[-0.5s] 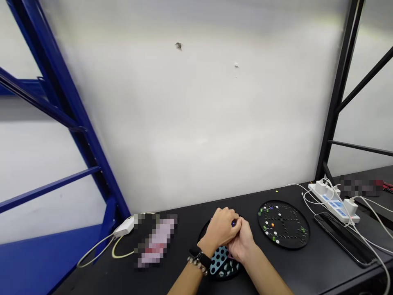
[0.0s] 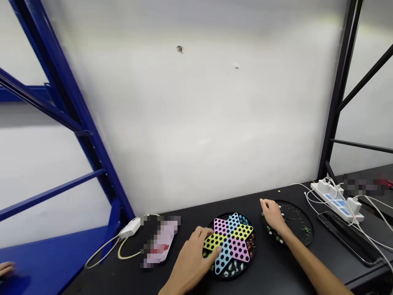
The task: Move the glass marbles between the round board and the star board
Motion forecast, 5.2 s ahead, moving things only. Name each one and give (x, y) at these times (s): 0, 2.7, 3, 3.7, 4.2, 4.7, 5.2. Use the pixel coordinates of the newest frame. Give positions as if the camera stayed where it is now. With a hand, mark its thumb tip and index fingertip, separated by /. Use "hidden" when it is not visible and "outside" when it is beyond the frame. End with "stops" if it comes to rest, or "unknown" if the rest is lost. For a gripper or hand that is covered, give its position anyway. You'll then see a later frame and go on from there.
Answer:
multicolored star board: (229, 243) (229, 243) (229, 243) (230, 233) (227, 233) (229, 240) (229, 240)
yellow-green glass marbles: hidden (244, 229) (272, 208) hidden hidden hidden hidden
left hand: (218, 248)/(216, 237) (245, 234)/(246, 227) (226, 251)/(221, 234) (219, 244)/(218, 227) (210, 230)/(213, 217) (210, 228)/(208, 226) (210, 228)/(207, 227)

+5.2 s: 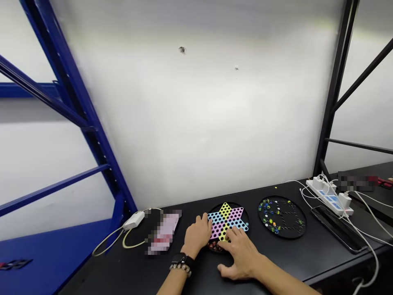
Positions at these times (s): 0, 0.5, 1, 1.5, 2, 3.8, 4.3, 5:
left hand: (209, 221)/(207, 220) (207, 229)/(209, 230) unknown
right hand: (218, 273)/(218, 250) (219, 270)/(219, 251) (221, 267)/(221, 252) (235, 225)/(228, 230) (251, 203)/(252, 217) (227, 261)/(230, 252) stops

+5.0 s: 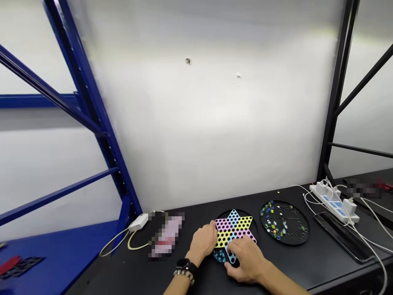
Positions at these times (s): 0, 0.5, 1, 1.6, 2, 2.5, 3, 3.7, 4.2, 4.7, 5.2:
left hand: (214, 228)/(214, 228) (217, 226)/(215, 238) (216, 230)/(216, 235) (215, 215)/(215, 234) (254, 227)/(253, 227) (225, 256)/(223, 233) (221, 238)/(226, 223) (218, 228)/(214, 229) (215, 236)/(216, 240) (214, 237)/(216, 241) (237, 224)/(236, 237)
right hand: (228, 265)/(230, 257) (229, 264)/(232, 256) (229, 264)/(232, 255) (237, 229)/(240, 240) (246, 214)/(231, 227) (272, 210)/(274, 218) (235, 260)/(235, 238) (225, 264)/(234, 242) (227, 266)/(235, 242) (227, 265)/(235, 241) (242, 220)/(230, 237)

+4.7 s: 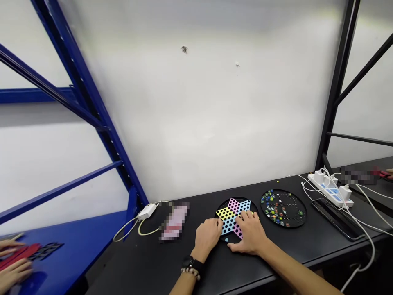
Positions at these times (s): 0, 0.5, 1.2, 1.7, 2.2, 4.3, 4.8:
multicolored star board: (237, 220) (237, 220) (237, 217) (234, 210) (237, 216) stops
left hand: (217, 222)/(219, 226) (238, 210)/(238, 222) (235, 231)/(233, 209) (226, 221)/(224, 208) (226, 221)/(225, 209) (221, 215)/(224, 219) (221, 214)/(224, 219)
right hand: (229, 246)/(237, 226) (243, 207)/(232, 222) (269, 199)/(269, 202) (240, 224)/(238, 216) (241, 223)/(238, 215) (275, 202)/(279, 203) (285, 197)/(287, 204)

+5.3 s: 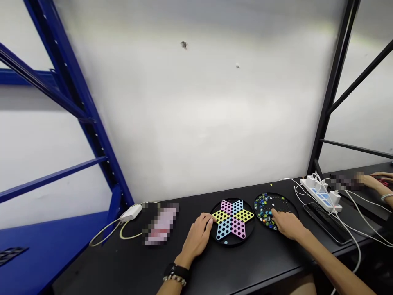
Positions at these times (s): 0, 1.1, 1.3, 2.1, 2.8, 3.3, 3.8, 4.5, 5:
right hand: (274, 218)/(272, 214) (277, 223)/(279, 228) (277, 221)/(280, 227) (262, 196)/(260, 194) (235, 194)/(242, 202) (238, 200)/(240, 206) (229, 203)/(226, 202) (232, 202)/(232, 203) (245, 205)/(244, 208)

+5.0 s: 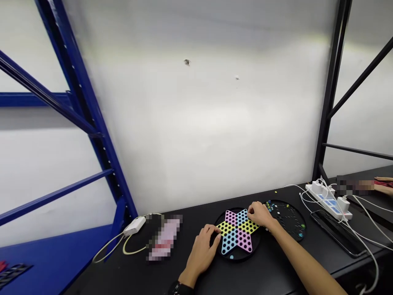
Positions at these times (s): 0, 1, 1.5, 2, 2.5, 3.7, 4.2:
left hand: (219, 234)/(220, 235) (262, 229)/(257, 214) (264, 232)/(257, 214) (263, 232)/(254, 216) (259, 231)/(260, 223) (237, 221)/(237, 212) (217, 220)/(219, 219)
right hand: (250, 213)/(249, 217) (277, 205)/(274, 206) (274, 204)/(273, 208) (274, 203)/(273, 208) (276, 224)/(271, 222) (274, 206)/(277, 213) (272, 196)/(268, 201)

